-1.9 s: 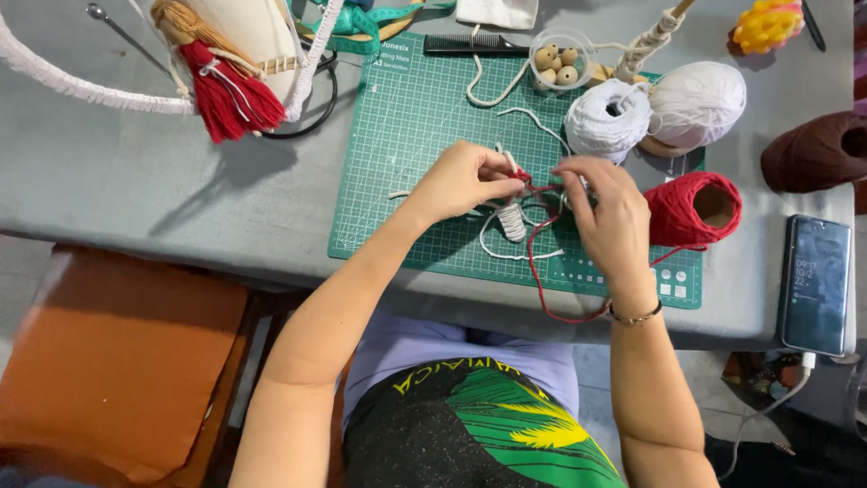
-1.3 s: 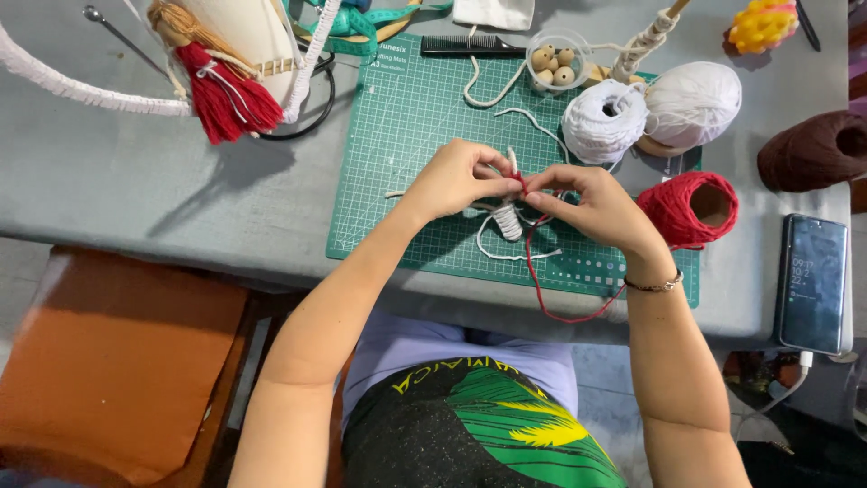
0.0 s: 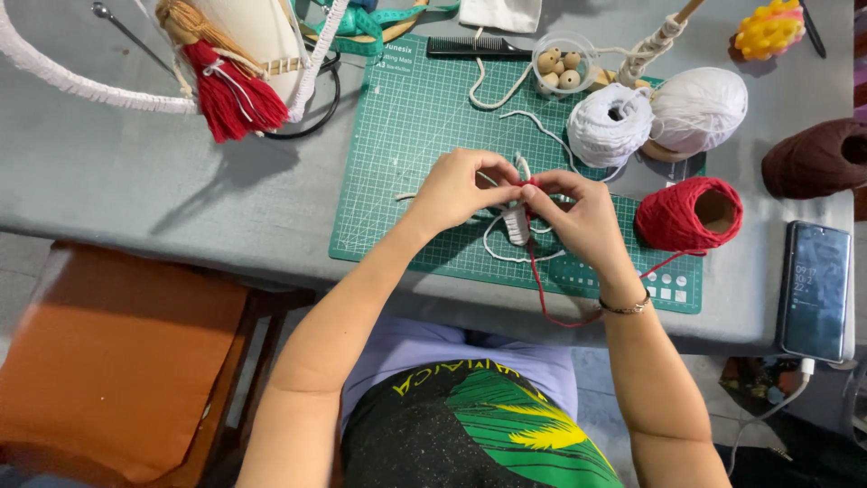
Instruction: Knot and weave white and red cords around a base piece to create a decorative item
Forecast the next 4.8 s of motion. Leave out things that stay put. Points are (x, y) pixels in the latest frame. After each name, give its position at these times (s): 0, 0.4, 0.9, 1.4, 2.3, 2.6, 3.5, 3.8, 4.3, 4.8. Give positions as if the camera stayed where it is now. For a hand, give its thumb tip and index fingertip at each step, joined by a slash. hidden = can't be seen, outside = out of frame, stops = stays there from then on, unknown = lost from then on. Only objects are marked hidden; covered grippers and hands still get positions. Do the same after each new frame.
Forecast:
left hand: (525, 195)/(521, 180) (516, 183)/(514, 182) (510, 180)/(505, 188) (537, 197)/(524, 186) (441, 158)/(423, 164) (456, 163)/(446, 149) (480, 164)/(490, 171) (481, 160)/(493, 169) (489, 171)/(477, 172) (491, 175)/(492, 163)
right hand: (526, 191)/(526, 181) (527, 186)/(526, 181) (523, 188)/(528, 182) (525, 185)/(531, 178) (527, 180)/(532, 177) (526, 182)/(527, 168) (526, 174)/(513, 180) (532, 172)/(519, 181) (515, 178)/(515, 177) (515, 180)/(519, 179)

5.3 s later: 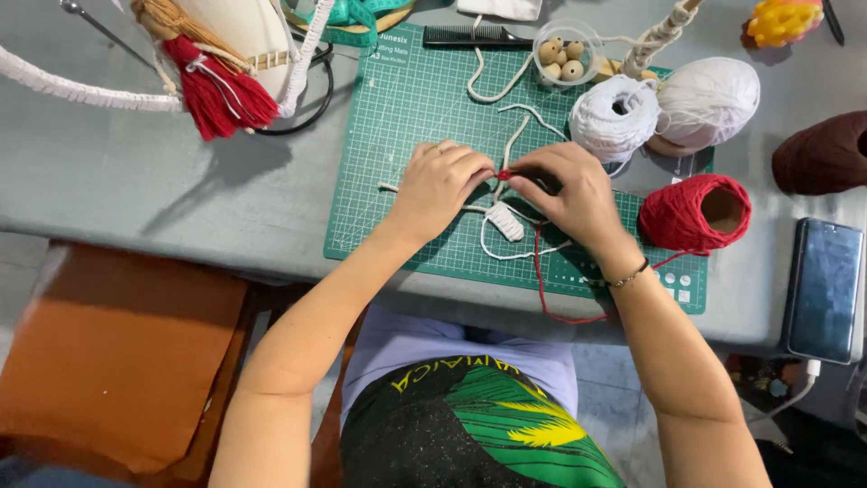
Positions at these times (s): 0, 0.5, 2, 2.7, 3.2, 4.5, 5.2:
red cord: (536, 247) (537, 246) (536, 251) (533, 252) (529, 249) (506, 254) (514, 253)
left hand: (491, 170)/(490, 170) (496, 177)/(492, 177) (508, 183)/(515, 179) (510, 177)/(511, 180) (506, 177)/(513, 178) (504, 187)/(491, 182) (512, 174)/(515, 173)
right hand: (510, 178)/(512, 169) (503, 176)/(503, 169) (516, 183)/(517, 173) (509, 199)/(518, 184) (507, 184)/(525, 176) (512, 187)/(529, 168) (527, 181)/(542, 165)

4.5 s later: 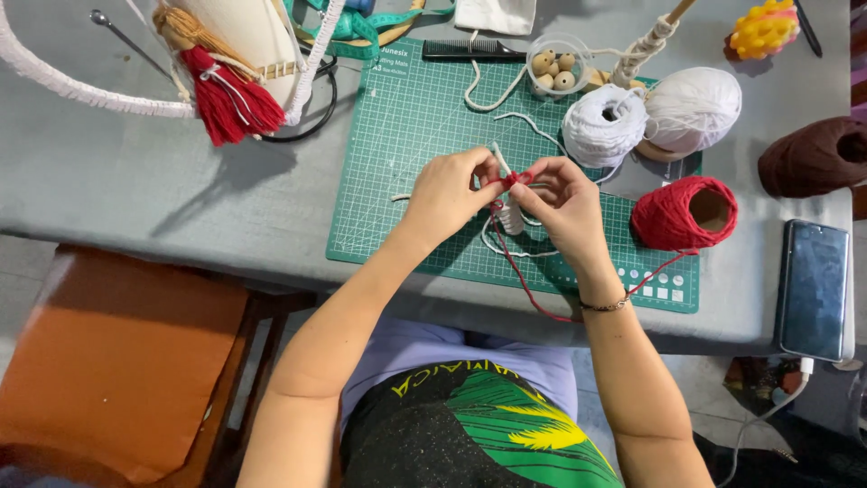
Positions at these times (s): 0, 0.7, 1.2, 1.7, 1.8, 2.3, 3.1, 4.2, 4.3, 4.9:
left hand: (504, 188)/(492, 184) (511, 175)/(514, 174) (513, 180)/(517, 177) (514, 185)/(510, 188) (516, 186)/(510, 189) (506, 183)/(501, 187) (495, 181)/(490, 176) (498, 186)/(488, 180) (498, 184)/(485, 179) (506, 191)/(509, 178)
right hand: (511, 188)/(528, 170) (526, 182)/(540, 167) (519, 183)/(524, 172) (521, 191)/(522, 191) (521, 190)/(520, 195) (569, 169)/(582, 175) (529, 175)/(509, 169) (521, 183)/(521, 179) (521, 183)/(522, 181) (526, 186)/(527, 182)

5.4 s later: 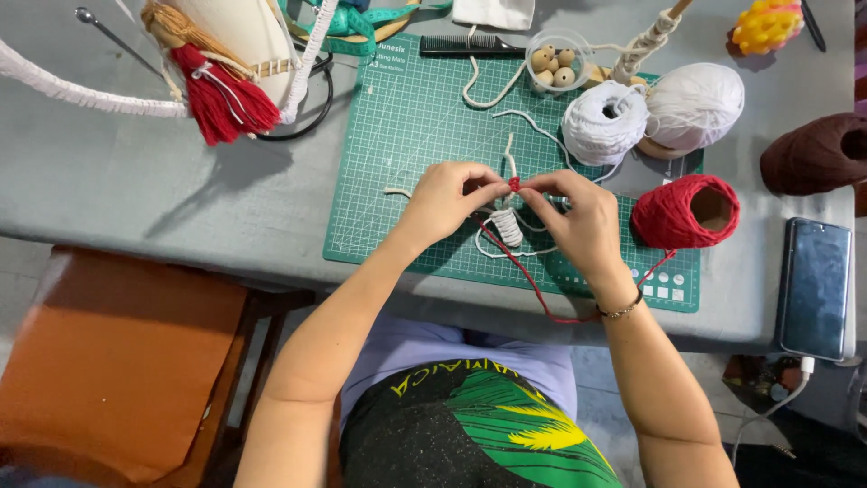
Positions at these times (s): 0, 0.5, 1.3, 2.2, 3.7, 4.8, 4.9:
white knotted macrame cord piece: (505, 225) (510, 227) (511, 204) (510, 217) (504, 220) (511, 219) (512, 217)
red cord: (515, 260) (515, 261) (528, 175) (525, 263) (555, 264) stops
left hand: (508, 191)/(511, 193) (503, 169)/(511, 192) (517, 175)/(515, 175) (528, 192)/(527, 187) (516, 192)/(516, 181) (517, 196)/(511, 187) (509, 185)/(509, 176)
right hand: (522, 191)/(523, 187) (523, 194)/(523, 189) (468, 229)/(469, 196) (518, 188)/(526, 186) (529, 203)/(525, 193) (523, 186)/(544, 165) (525, 183)/(545, 163)

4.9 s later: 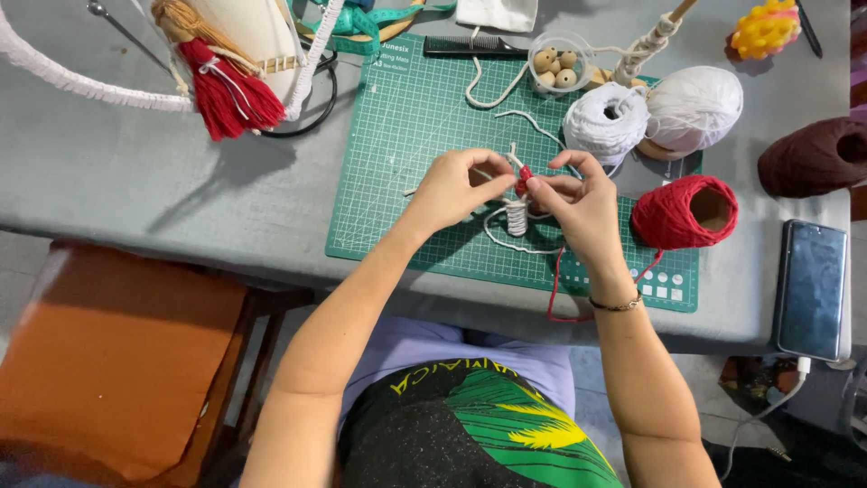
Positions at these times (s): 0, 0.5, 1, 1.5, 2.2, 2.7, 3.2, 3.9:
left hand: (515, 184)/(514, 175) (511, 180)/(506, 190) (522, 187)/(510, 187) (523, 187)/(519, 185) (511, 179)/(506, 198) (480, 174)/(463, 178) (501, 178)/(506, 172) (495, 185)/(491, 175)
right hand: (529, 182)/(550, 163) (525, 183)/(552, 173) (521, 182)/(549, 176) (524, 182)/(552, 178) (525, 177)/(551, 172) (538, 186)/(539, 179) (529, 187)/(526, 179) (529, 189)/(522, 183)

